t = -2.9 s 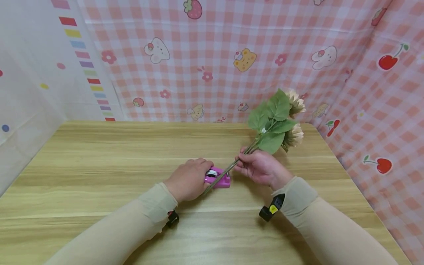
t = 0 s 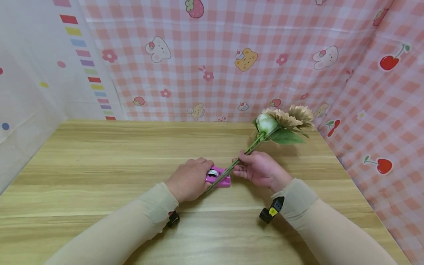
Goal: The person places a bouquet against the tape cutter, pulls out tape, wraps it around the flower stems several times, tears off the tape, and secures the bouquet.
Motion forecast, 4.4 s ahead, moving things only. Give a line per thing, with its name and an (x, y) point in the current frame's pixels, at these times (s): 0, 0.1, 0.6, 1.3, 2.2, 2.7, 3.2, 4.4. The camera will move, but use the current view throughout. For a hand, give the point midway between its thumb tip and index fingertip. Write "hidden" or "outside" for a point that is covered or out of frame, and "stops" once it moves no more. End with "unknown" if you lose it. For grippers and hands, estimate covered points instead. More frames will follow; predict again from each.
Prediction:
artificial flower bouquet: (270, 132) (270, 132) (272, 132) (272, 136) (272, 140) stops
right hand: (237, 154) (237, 154) (236, 154) (234, 155) (235, 159) (235, 159) (235, 161) (235, 163)

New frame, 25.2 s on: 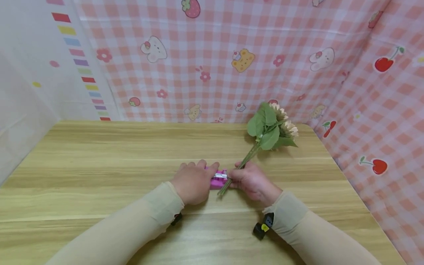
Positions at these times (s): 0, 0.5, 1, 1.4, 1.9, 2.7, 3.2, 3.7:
artificial flower bouquet: (264, 135) (263, 135) (262, 136) (262, 135) (263, 136) (263, 137) (267, 138) (273, 139)

